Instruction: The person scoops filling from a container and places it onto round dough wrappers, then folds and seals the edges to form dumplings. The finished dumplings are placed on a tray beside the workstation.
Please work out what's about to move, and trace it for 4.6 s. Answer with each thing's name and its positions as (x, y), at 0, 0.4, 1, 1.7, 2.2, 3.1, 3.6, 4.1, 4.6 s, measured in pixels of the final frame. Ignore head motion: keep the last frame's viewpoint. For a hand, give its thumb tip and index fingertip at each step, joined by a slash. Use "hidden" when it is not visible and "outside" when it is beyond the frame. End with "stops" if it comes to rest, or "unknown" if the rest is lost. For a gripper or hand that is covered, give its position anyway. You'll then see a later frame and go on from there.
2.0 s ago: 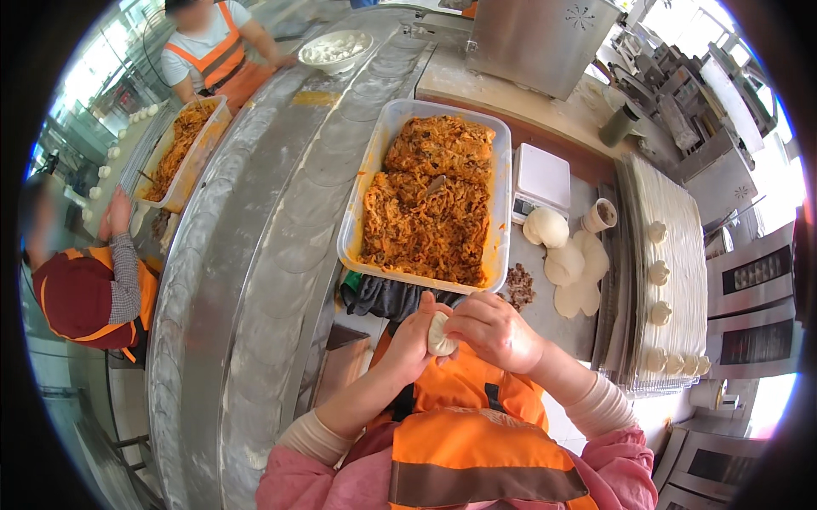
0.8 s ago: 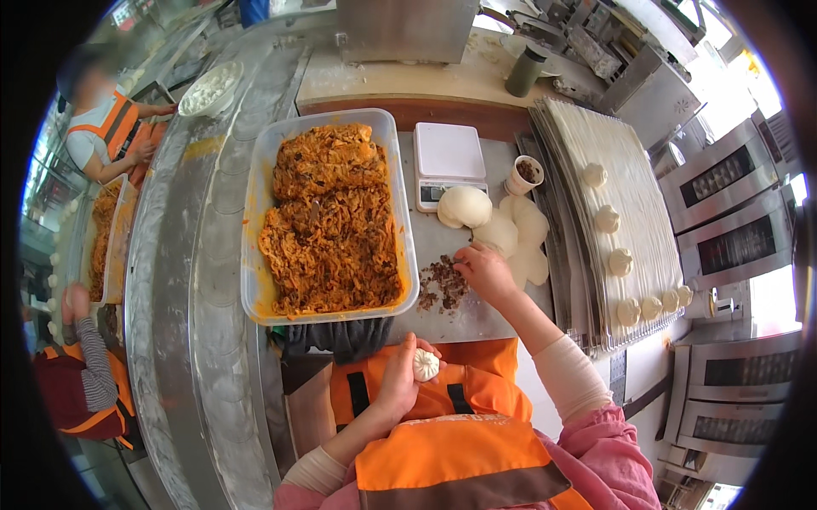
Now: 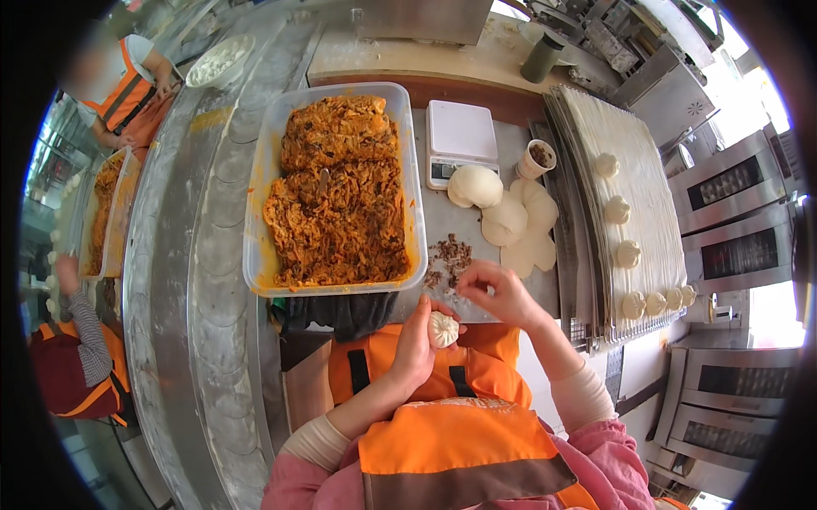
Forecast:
white pleated dumpling: (442, 330) (440, 330) (449, 327) (454, 323) (513, 264) (592, 127) stops
dough wrapper / dumpling: hidden hidden hidden hidden hidden (539, 196) (531, 191) (460, 320) (424, 341)
left hand: (419, 297)/(446, 313) (417, 297)/(447, 310) (421, 292)/(454, 301) (428, 289)/(460, 297) (443, 268)/(481, 267) (441, 301)/(469, 316) (438, 308)/(464, 320) (465, 318)/(469, 309) (426, 349)/(431, 335)
right hand: (465, 289)/(464, 285) (457, 334)/(457, 323) (469, 327)/(469, 316) (467, 333)/(469, 316) (518, 282)/(508, 236) (502, 230)/(505, 199) (540, 192)/(538, 187) (473, 311)/(470, 301) (412, 215)/(411, 201)

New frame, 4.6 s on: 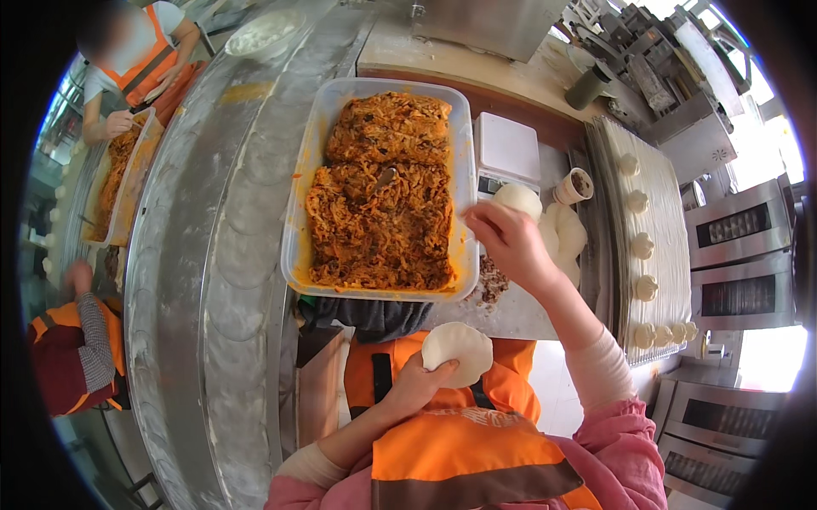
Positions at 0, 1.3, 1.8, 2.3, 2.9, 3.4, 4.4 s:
dough wrapper / dumpling: (457, 353) (398, 334) (408, 330) (410, 333) (397, 334) (390, 329) (433, 353)
metal fork: (387, 177) (425, 246) (432, 320) (461, 304) (465, 291) (392, 221) hidden
left hand: (457, 362)/(461, 348) (394, 334)/(398, 321) (428, 345)/(415, 317) (410, 339)/(418, 320) (384, 331)/(405, 310) (386, 329)/(399, 311) (441, 348)/(443, 338)
right hand: (468, 230)/(466, 215) (467, 205)/(447, 231) (430, 291)/(446, 307) (509, 246)/(495, 280) (512, 221)/(495, 254) (405, 218)/(407, 216) (460, 342)/(458, 332)

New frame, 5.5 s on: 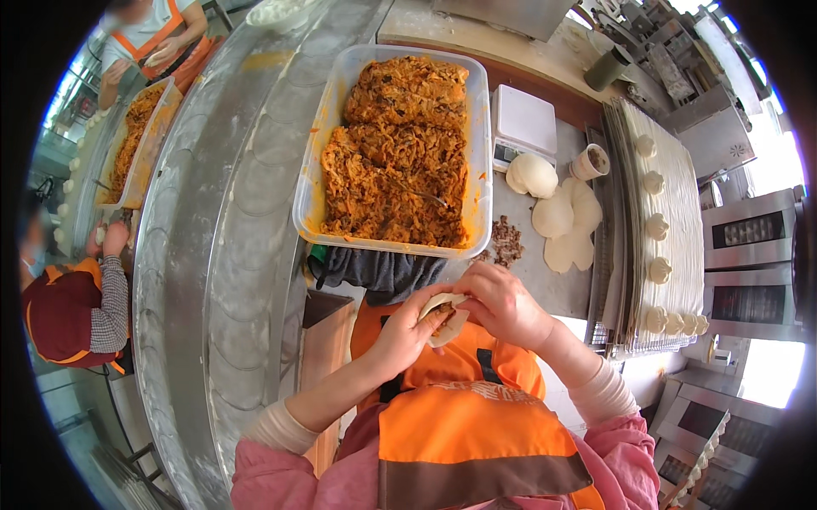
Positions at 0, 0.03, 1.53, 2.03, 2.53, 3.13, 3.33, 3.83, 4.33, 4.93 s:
left hand: (442, 309)/(454, 291) (441, 310)/(453, 293) (439, 313)/(453, 291) (430, 284)/(454, 297) (428, 285)/(452, 298) (428, 280)/(456, 301) (429, 298)/(450, 298) (414, 291)/(453, 315) (424, 284)/(457, 316) (426, 288)/(457, 303)
right hand: (466, 317)/(459, 296) (466, 317)/(458, 298) (463, 315)/(460, 306) (463, 317)/(459, 306) (463, 314)/(458, 305) (459, 323)/(457, 317) (460, 315)/(456, 307) (460, 328)/(458, 319) stops

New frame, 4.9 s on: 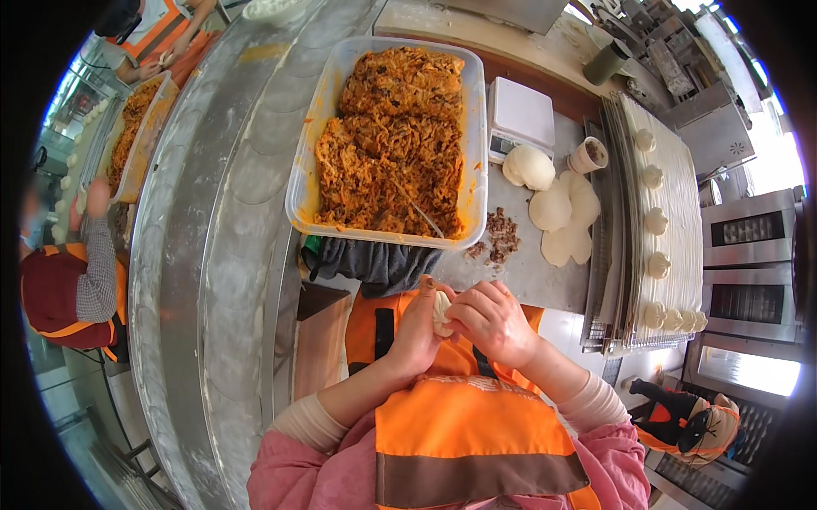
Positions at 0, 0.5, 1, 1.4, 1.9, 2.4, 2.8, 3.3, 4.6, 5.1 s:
dough wrapper / dumpling: (442, 314) (451, 318) (454, 315) (460, 310) (505, 307) (649, 108) (631, 101) stops
dough wrapper / dumpling: hidden hidden hidden hidden (582, 201) (582, 201) (582, 201) (573, 196) (447, 307) (412, 305)
left hand: (421, 280)/(452, 295) (440, 287)/(458, 300) (432, 283)/(463, 296) (434, 280)/(467, 294) (472, 261)/(514, 264) (461, 267)/(489, 288) (463, 268)/(489, 293) (484, 289)/(505, 308) (443, 314)/(448, 299) (402, 302)/(414, 291)
right hand: (456, 327)/(453, 313) (457, 308)/(462, 290) (469, 311)/(467, 299) (470, 327)/(473, 311) (499, 330)/(503, 274) (635, 111)/(647, 102) (623, 103)/(633, 91) (549, 210)/(556, 197) (488, 237)/(476, 222) (407, 214)/(408, 204)

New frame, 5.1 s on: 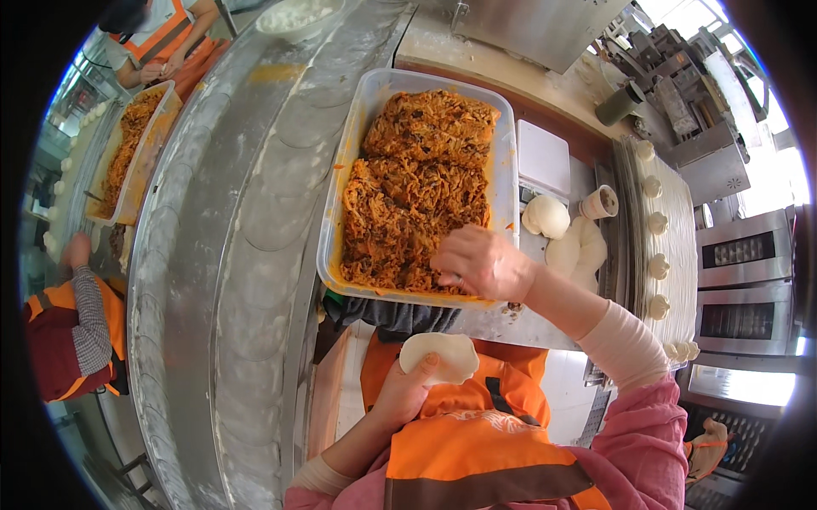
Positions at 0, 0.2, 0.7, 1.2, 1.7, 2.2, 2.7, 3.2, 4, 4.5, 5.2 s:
dough wrapper / dumpling: (439, 357) (433, 355) (425, 341) (441, 335) (439, 342) (426, 347) (424, 335) (434, 339) (467, 364) (474, 372) (475, 373)
metal fork: (440, 265) (446, 260) (481, 260) (464, 353) (490, 301) (479, 282) (472, 325) (448, 206) hidden hidden (431, 213)
left hand: (432, 356)/(440, 342) (428, 349)/(437, 336) (422, 340)/(424, 323) (448, 341)/(444, 321) (431, 341)/(447, 322) (427, 344)/(436, 333) (436, 345)/(430, 320) (435, 349)/(438, 329) (477, 364)/(470, 345) (482, 369)/(483, 357) (478, 364)/(484, 348)
right hand: (443, 274)/(443, 264) (436, 266)/(438, 268) (528, 227)/(503, 255) (485, 373)/(483, 366) (540, 261)/(519, 291) (488, 278)/(485, 279) (530, 309)/(511, 329) (450, 210)/(450, 204) (494, 358)/(496, 351) stops

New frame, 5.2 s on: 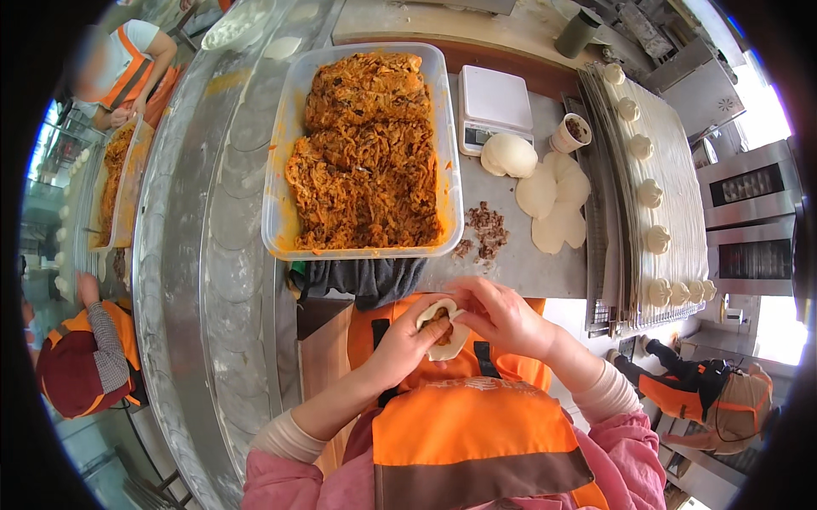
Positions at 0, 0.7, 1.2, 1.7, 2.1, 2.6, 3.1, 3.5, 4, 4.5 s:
dough wrapper / dumpling: (442, 329) (438, 329) (438, 324) (442, 322) (440, 311) (442, 310) (438, 314) (436, 316) (432, 320) (433, 330)
left hand: (443, 320)/(451, 302) (439, 318)/(450, 300) (441, 317)/(451, 295) (438, 314)/(449, 294) (436, 313)/(450, 292) (422, 279)/(448, 290) (418, 280)/(449, 294) (411, 283)/(446, 296) (414, 294)/(443, 303) (406, 291)/(446, 313)
right hand: (462, 316)/(458, 303) (457, 316)/(454, 306) (455, 317)/(450, 302) (455, 317)/(456, 305) (456, 309)/(456, 299) (456, 308)/(454, 297) (458, 310)/(457, 297) (452, 316)/(453, 304) (452, 317)/(448, 311) (453, 332)/(448, 322)

